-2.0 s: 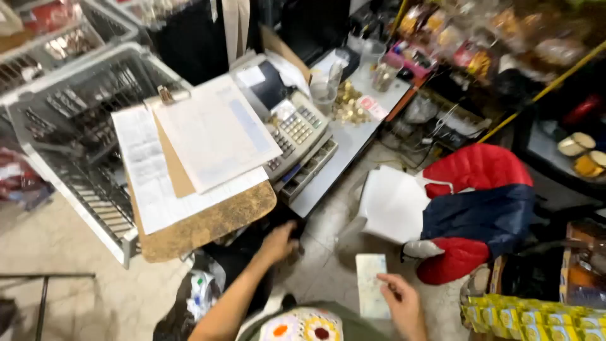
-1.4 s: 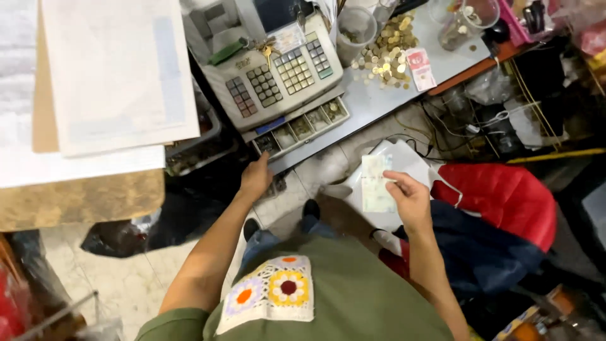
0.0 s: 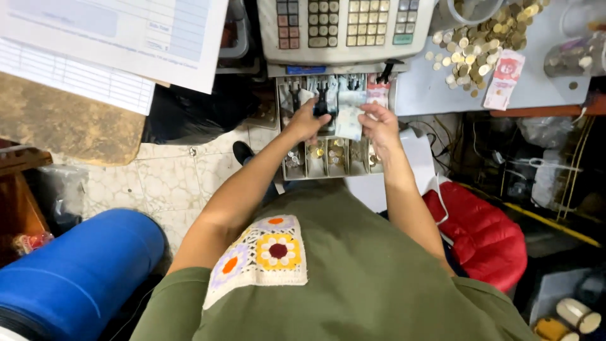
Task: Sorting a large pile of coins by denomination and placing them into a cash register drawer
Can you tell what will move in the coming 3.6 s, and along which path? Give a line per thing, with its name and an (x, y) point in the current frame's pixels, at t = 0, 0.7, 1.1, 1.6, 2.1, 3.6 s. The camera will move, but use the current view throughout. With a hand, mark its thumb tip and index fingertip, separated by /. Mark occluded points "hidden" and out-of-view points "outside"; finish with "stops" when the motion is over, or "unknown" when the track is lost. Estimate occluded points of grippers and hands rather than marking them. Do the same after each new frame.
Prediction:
pale green banknote: (348, 119) (322, 101) (322, 97) (325, 102) stops
left hand: (330, 119)/(322, 103) (307, 127)/(329, 103) (316, 128)/(329, 110) (344, 163)/(340, 162) (334, 174)/(334, 170) (360, 148)/(358, 148)
right hand: (357, 114)/(362, 103) (412, 143)/(409, 139) (371, 152)/(374, 146) (342, 175)/(362, 151) (345, 183)/(360, 153) (388, 150)/(380, 150)

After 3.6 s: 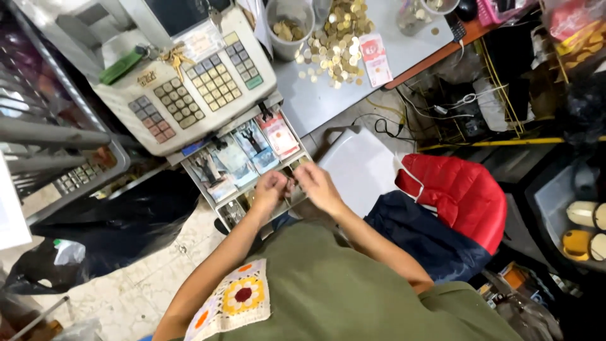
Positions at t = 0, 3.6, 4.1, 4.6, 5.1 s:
bunch of pink banknotes: (376, 60) hidden outside outside outside
handful of coins: (282, 185) (128, 301) outside outside hidden
left hand: (286, 177)/(285, 178) (132, 310)/(116, 274) outside outside outside

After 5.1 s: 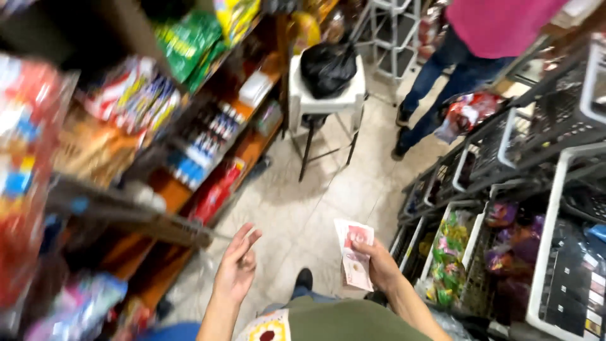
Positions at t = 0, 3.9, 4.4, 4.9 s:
left hand: (248, 240)/(251, 225) outside outside outside

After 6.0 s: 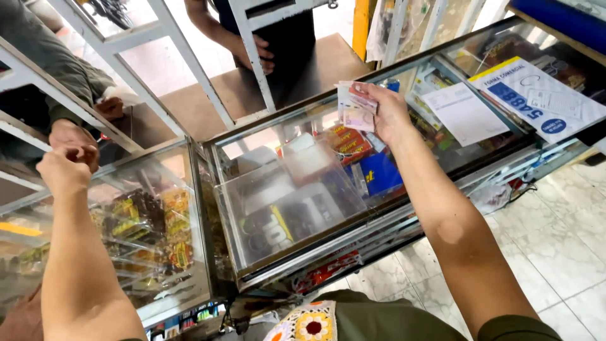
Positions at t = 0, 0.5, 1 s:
bunch of pink banknotes: (357, 105) (334, 88) (310, 78)
left hand: (79, 154)/(81, 154) (80, 150)/(77, 139) (108, 145)/(112, 128)
right hand: (363, 86)/(357, 85) (344, 74)/(342, 74) (326, 69)/(322, 67)

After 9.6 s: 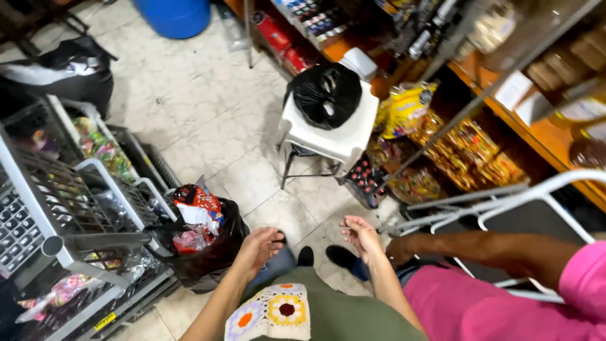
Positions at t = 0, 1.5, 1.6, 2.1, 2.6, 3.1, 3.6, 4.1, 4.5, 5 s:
left hand: (274, 230)/(276, 231) (163, 61)/(156, 60) (137, 46)/(130, 45) (81, 28)/(77, 38) (34, 9)/(35, 21) outside outside outside outside outside
right hand: (347, 221)/(345, 219) (233, 14)/(231, 15) outside outside outside outside outside outside outside outside

